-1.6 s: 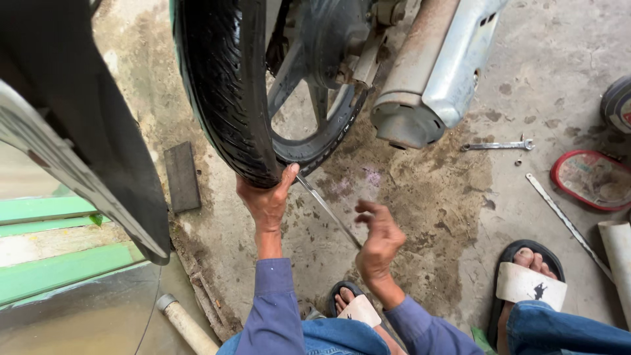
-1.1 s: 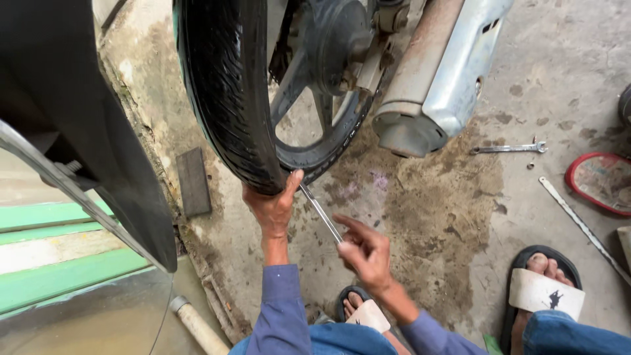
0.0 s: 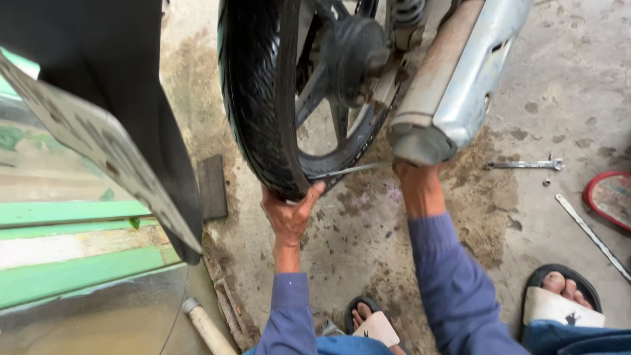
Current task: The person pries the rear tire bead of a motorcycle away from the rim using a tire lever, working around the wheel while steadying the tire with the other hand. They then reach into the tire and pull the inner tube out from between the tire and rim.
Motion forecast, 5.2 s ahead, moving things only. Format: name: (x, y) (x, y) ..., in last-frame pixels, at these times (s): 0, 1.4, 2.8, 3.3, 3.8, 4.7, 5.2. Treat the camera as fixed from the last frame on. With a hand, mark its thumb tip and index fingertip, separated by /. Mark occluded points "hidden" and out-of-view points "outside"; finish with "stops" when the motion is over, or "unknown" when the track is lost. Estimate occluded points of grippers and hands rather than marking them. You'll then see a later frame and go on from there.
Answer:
flat steel tire lever: (355, 170) (332, 211) (347, 199) (356, 211) (370, 194) (344, 182) (355, 208)
left hand: (319, 183)/(286, 164) (319, 184)/(303, 177) (319, 190)/(309, 183) (321, 186)/(304, 178) (327, 189)/(303, 175) (319, 179)/(264, 160) (319, 178)/(259, 165)
right hand: (445, 113)/(422, 124) (342, 236)/(341, 224) (363, 216)/(355, 201) (382, 206)/(367, 220) (436, 180)/(402, 186) (361, 160)/(359, 141) (364, 223)/(361, 208)

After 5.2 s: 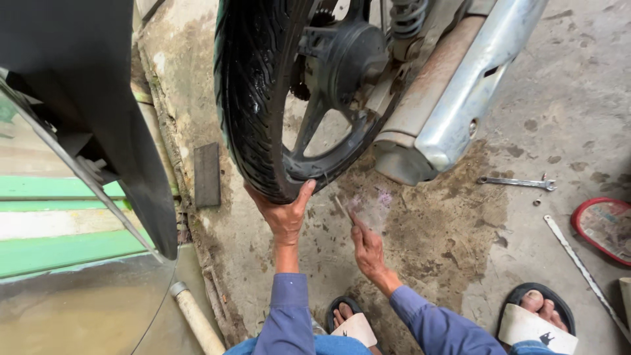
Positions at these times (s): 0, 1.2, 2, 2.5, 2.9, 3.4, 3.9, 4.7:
motorcycle rear wheel with black tire: (301, 84) (292, 106) (293, 94) stops
flat steel tire lever: (344, 211) (351, 201) (335, 204) (374, 184) (341, 155) (387, 184) (339, 204) (345, 201)
left hand: (308, 181)/(249, 164) (308, 189)/(292, 173) (303, 192)/(280, 165) (284, 201)/(273, 168) (274, 196)/(267, 170) (287, 189)/(242, 163) (303, 186)/(293, 176) (310, 187)/(297, 172)
right hand: (352, 227)/(350, 211) (376, 214)/(368, 210) (346, 217)/(347, 205) (407, 189)/(389, 178) (375, 124)/(364, 132) (405, 170)/(401, 175) (366, 224)/(359, 221) (372, 216)/(365, 214)

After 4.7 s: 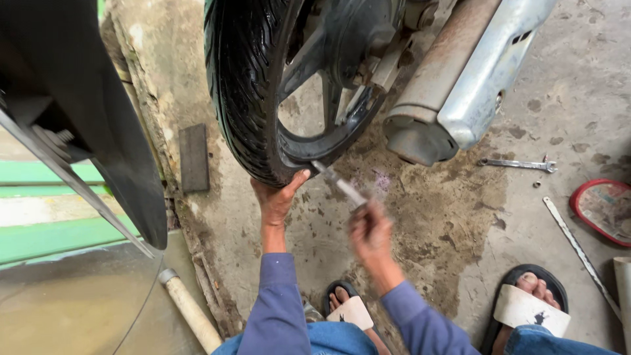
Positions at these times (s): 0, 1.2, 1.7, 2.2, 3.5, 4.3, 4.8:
flat steel tire lever: (342, 184) (380, 167) (361, 206) (341, 213) (329, 187) (367, 156) (342, 125)
left hand: (307, 170)/(293, 154) (298, 165)/(234, 155) (326, 167)/(301, 158) (325, 166)/(307, 152) (320, 183)/(316, 171) (327, 177)/(312, 160) (319, 178)/(296, 159)
right hand: (371, 200)/(363, 198) (417, 159)/(406, 164) (367, 216)/(362, 200) (344, 226)/(339, 206) (337, 202)/(336, 195) (428, 141)/(414, 144) (372, 90)/(360, 92)

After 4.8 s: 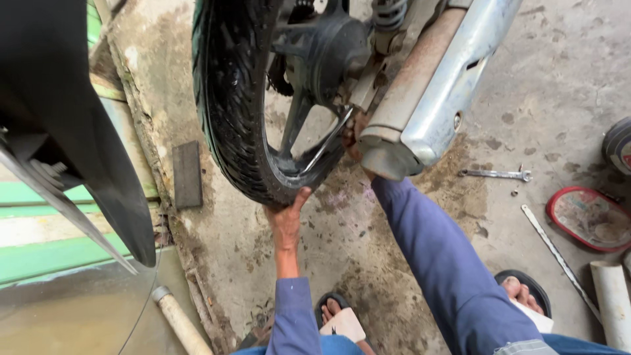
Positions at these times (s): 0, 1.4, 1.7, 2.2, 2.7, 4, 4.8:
motorcycle rear wheel with black tire: (281, 87) (279, 74) (278, 83) (274, 86) (274, 90) (275, 91) (275, 86)
flat steel tire lever: (327, 141) (359, 173) (343, 189) (332, 204) (327, 203) (347, 140) (340, 212)
left hand: (305, 193)/(284, 175) (279, 175)/(237, 156) (321, 186)/(297, 173) (311, 185)/(295, 169) (309, 191)/(302, 180) (321, 198)/(316, 192) (271, 169)/(233, 151)
right hand: (355, 108)/(344, 109) (379, 182)/(379, 195) (357, 208)/(357, 200) (342, 223)/(344, 214) (330, 221)/(334, 209) (383, 79)/(367, 94) (362, 176)/(359, 190)

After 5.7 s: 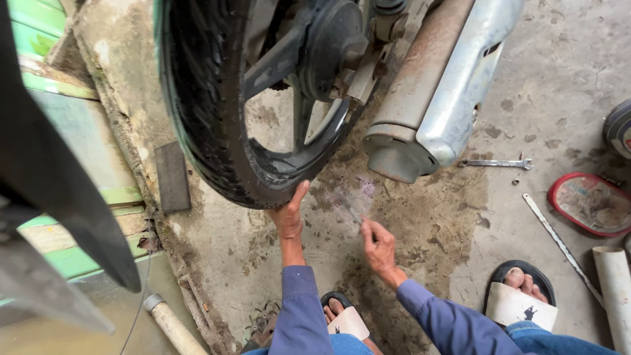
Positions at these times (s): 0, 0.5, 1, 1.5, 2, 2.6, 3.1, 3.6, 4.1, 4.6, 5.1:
motorcycle rear wheel with black tire: (266, 84) (252, 83) (250, 89) (260, 83) (257, 78) (268, 78) (271, 86) (274, 82) (286, 87) (290, 87) (350, 84)
flat steel tire lever: (350, 209) (321, 196) (318, 194) (361, 182) (341, 158) (378, 172) (410, 184) (419, 198) stops
flat steel tire lever: hidden hidden hidden hidden hidden (350, 139) (350, 139) (368, 178) (408, 195) stops
left hand: (307, 183)/(287, 170) (304, 195)/(300, 187) (299, 197)/(296, 185) (305, 193)/(293, 178) (312, 195)/(301, 182) (291, 189)/(248, 176) (299, 188)/(236, 179) (295, 181)/(238, 177) (304, 180)/(252, 179) (305, 179)/(257, 185) (351, 171)/(336, 152)
right hand: (362, 220)/(360, 212) (330, 213)/(331, 205) (321, 205)/(319, 203) (411, 167)/(388, 174) (403, 103)/(390, 101) (425, 89)/(411, 97) (420, 123)/(430, 119) (383, 171)/(384, 157) (435, 175)/(421, 158) (367, 143)/(357, 114) (361, 156)/(363, 137)

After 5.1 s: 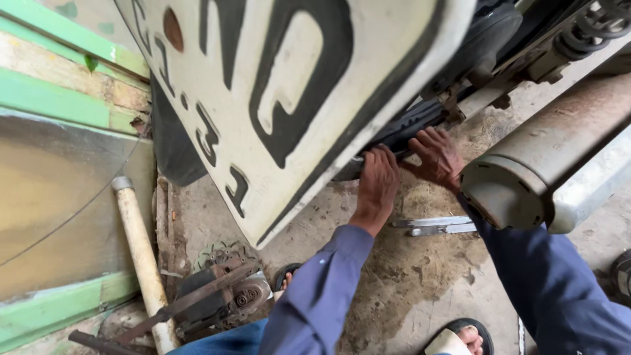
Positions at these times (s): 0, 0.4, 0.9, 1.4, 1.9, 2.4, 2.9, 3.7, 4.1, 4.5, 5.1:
motorcycle rear wheel with black tire: (434, 94) (392, 85) (389, 81) (396, 73) (389, 74) (398, 78) (443, 77) (396, 56) (393, 61) (393, 51) (394, 51)
black rubber inner tube: hidden hidden hidden hidden hidden (392, 135) (393, 156) (382, 139) (366, 129) (356, 118) (375, 130)
left hand: (386, 173)/(383, 148) (386, 168)/(382, 162) (383, 172)/(378, 159) (385, 173)/(378, 167) (383, 174)/(376, 170) (382, 176)/(376, 169) (377, 174)/(375, 166) (361, 171)/(358, 163) (381, 173)/(375, 142) (365, 180)/(368, 148) (367, 169)/(365, 159)
right hand: (399, 164)/(412, 148) (386, 174)/(391, 145) (378, 174)/(385, 159) (380, 167)/(387, 158) (389, 169)/(398, 142) (402, 127)/(405, 124) (409, 158)/(416, 158) (420, 123)/(427, 119) (383, 153)/(386, 144) (370, 137)/(372, 137) (401, 141)/(399, 149)

